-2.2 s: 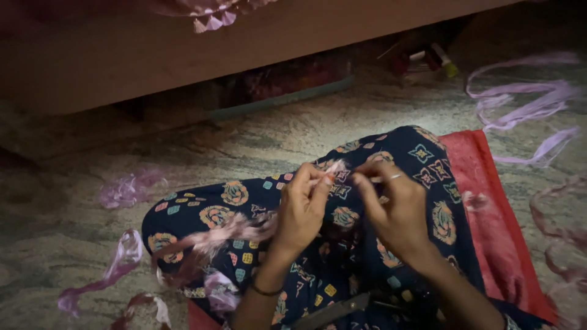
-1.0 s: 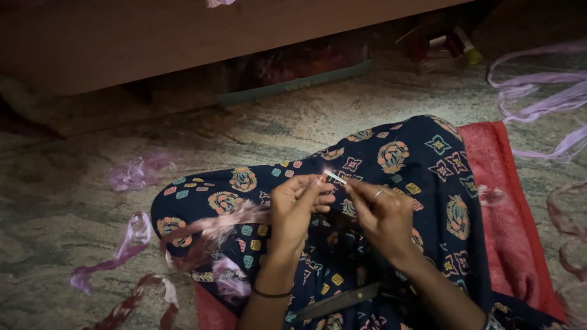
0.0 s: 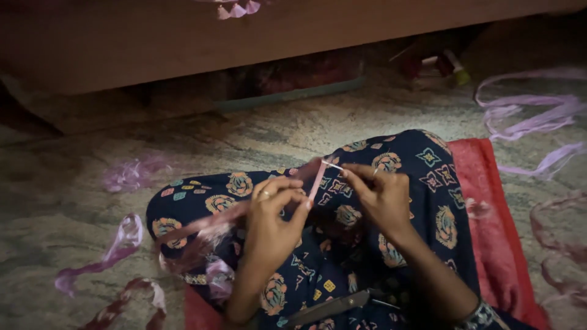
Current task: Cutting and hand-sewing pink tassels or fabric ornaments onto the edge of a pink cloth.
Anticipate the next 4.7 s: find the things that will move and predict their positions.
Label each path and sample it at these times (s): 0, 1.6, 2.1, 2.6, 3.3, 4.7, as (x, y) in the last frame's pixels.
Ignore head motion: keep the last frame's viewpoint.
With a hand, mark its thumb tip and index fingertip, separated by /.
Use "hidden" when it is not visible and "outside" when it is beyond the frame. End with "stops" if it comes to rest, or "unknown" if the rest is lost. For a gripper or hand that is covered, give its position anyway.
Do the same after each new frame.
dusty pink thread bundle: (225, 218) (329, 65) (337, 135) (318, 156) (354, 141) (389, 186)
sewing needle: (333, 165) hidden hidden (301, 70) hidden (321, 199)
dark brown comb: hidden (310, 242) (310, 242) (310, 242) (314, 213) (453, 169)
left hand: (306, 201)/(302, 199) (322, 143)/(329, 145) (265, 94)/(256, 48) (290, 91)/(294, 80) (390, 39)/(391, 37) (324, 195)/(324, 190)

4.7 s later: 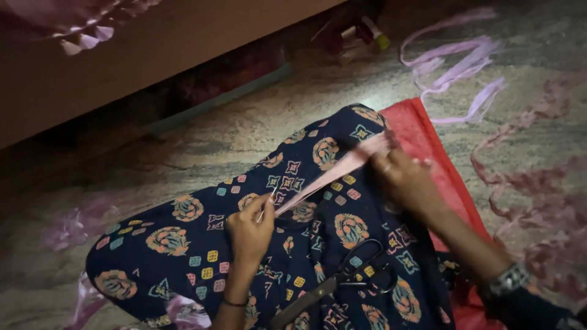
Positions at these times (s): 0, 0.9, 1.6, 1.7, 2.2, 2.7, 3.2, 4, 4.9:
dusty pink thread bundle: (332, 174) (334, 174) (333, 175) (331, 177) (332, 174) (322, 175) (479, 79) (354, 155) (320, 173)
sewing needle: (268, 204) hidden hidden hidden hidden (240, 184) outside hidden hidden
dark brown comb: (389, 142) (388, 123) (400, 102) (386, 128) (396, 112) (463, 131) (568, 133) (401, 146) (371, 157)
left hand: (269, 199)/(269, 194) (274, 208)/(272, 215) (271, 216)/(268, 225) (275, 218)/(267, 224) (271, 217)/(268, 225) (241, 194)/(240, 192) outside (307, 175)/(312, 175) (258, 201)/(253, 212)
right hand: (385, 163)/(383, 150) (398, 129)/(400, 121) (402, 132)/(402, 130) (395, 143)/(397, 137) (400, 139)/(402, 134) (464, 128)/(453, 132) (585, 146)/(552, 137) (416, 165)/(415, 151) (398, 171)/(397, 162)

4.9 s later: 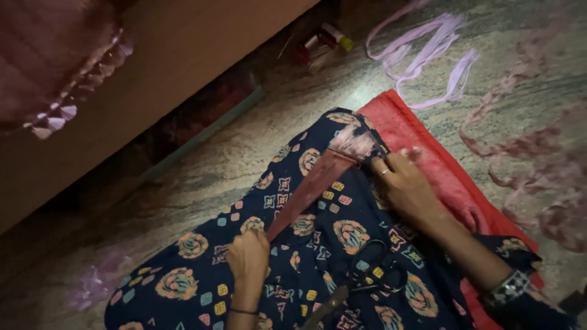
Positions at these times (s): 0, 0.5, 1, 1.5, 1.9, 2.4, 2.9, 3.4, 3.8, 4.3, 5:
dusty pink thread bundle: (314, 185) (315, 188) (311, 187) (320, 181) (320, 181) (315, 185) (275, 193) (163, 201) (129, 186) (97, 187) (68, 201)
sewing needle: hidden hidden hidden hidden hidden hidden (192, 200) hidden hidden hidden outside
dark brown comb: (358, 159) (358, 138) (346, 153) (370, 126) (374, 128) (406, 134) (329, 187) (248, 242) stops
pink satin cloth with tassels: (41, 60) (41, 60) (41, 60) (41, 60) (41, 60) (41, 60) (41, 60) (41, 60) (39, 78) (30, 88) outside
left hand: (260, 227)/(257, 238) (259, 234)/(260, 244) (263, 231)/(260, 242) (263, 230)/(261, 240) (261, 231)/(261, 241) (253, 231)/(253, 239) (185, 218)/(196, 207) (55, 155)/(65, 146) (40, 149)/(52, 145) (21, 152)/(37, 149) (22, 149)/(33, 145)
right hand: (386, 168)/(383, 158) (372, 153)/(369, 145) (366, 186)/(359, 164) (383, 160)/(381, 143) (385, 164)/(378, 147) (417, 160)/(410, 162) (223, 225)/(220, 214) (131, 170)/(130, 165) (103, 154)/(101, 152) (69, 155)/(62, 149) (11, 129)/outside

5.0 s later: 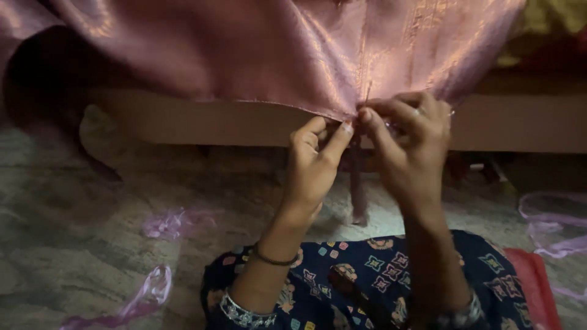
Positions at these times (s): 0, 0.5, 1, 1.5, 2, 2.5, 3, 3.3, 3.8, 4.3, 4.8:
dusty pink thread bundle: (358, 183) (372, 192) (367, 214) (361, 187) (359, 186) (356, 185) (354, 184) (358, 200) (353, 155) (361, 204) (369, 212)
sewing needle: (368, 94) (386, 116) hidden hidden hidden hidden (365, 117) (371, 120) (384, 127) hidden hidden
pink satin cloth with tassels: (298, 55) (293, 56) (298, 49) (293, 54) (294, 50) (297, 53) (303, 53) (301, 56) (300, 50) (291, 57) (273, 52)
left hand: (349, 124)/(355, 126) (374, 138)/(380, 113) (354, 164)/(336, 152) (350, 122)/(351, 128) (350, 124)/(357, 124) (354, 124)/(359, 125) (356, 125)/(360, 124) (355, 129)/(360, 131) (362, 134)/(354, 109) (373, 135)/(378, 127) (355, 136)/(365, 132)
right hand: (379, 114)/(382, 100) (403, 110)/(403, 108) (360, 146)/(353, 139) (356, 152)/(348, 146) (358, 149)/(351, 141) (358, 149)/(353, 144) (358, 144)/(352, 140) (373, 149)/(376, 132) (392, 122)/(389, 113) (390, 118)/(386, 113) (392, 104)/(392, 98)

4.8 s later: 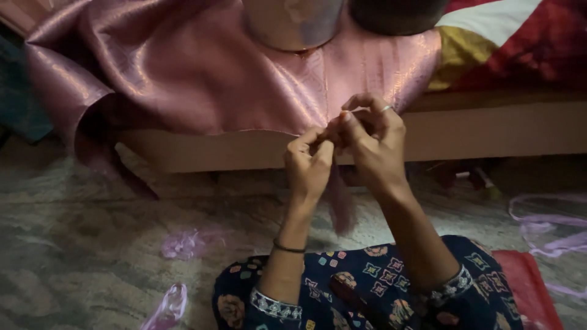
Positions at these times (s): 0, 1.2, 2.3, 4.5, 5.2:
dusty pink thread bundle: (340, 197) (314, 102) hidden (326, 177) (323, 176)
pink satin cloth with tassels: (261, 81) (247, 86) (250, 78) (268, 88) (268, 87)
left hand: (327, 139)/(335, 136) (299, 133)/(315, 137) (300, 142)/(292, 137) (318, 142)/(325, 148) (315, 137)/(321, 144)
right hand: (347, 112)/(347, 107) (415, 124)/(404, 119) unknown

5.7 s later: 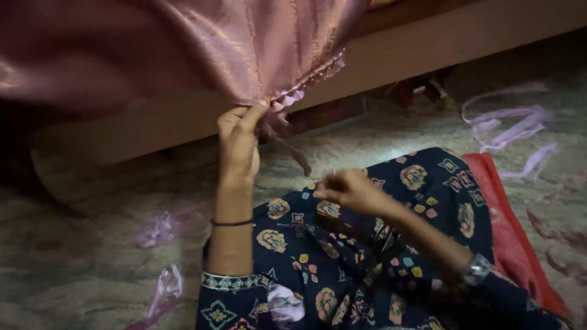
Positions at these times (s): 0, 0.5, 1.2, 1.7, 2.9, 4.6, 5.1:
dusty pink thread bundle: (291, 149) (281, 151) (285, 151) (287, 157) (295, 150) (296, 143) (303, 140)
dark brown comb: (341, 227) (336, 221) (295, 138) (295, 132) (357, 231) stops
pink satin cloth with tassels: (202, 46) (180, 46) (174, 45) (181, 55) (186, 42) (194, 35) (197, 38)
left hand: (263, 103)/(273, 106) (259, 107)/(272, 110) (263, 105)/(274, 109) (272, 112)/(280, 116) (282, 115)/(289, 110) (281, 102)/(283, 105) (280, 102)/(284, 106)
right hand: (318, 217)/(319, 217) (338, 201)/(337, 219) (318, 138)/(304, 122) (309, 122)/(301, 124) (285, 114)/(277, 125) unknown

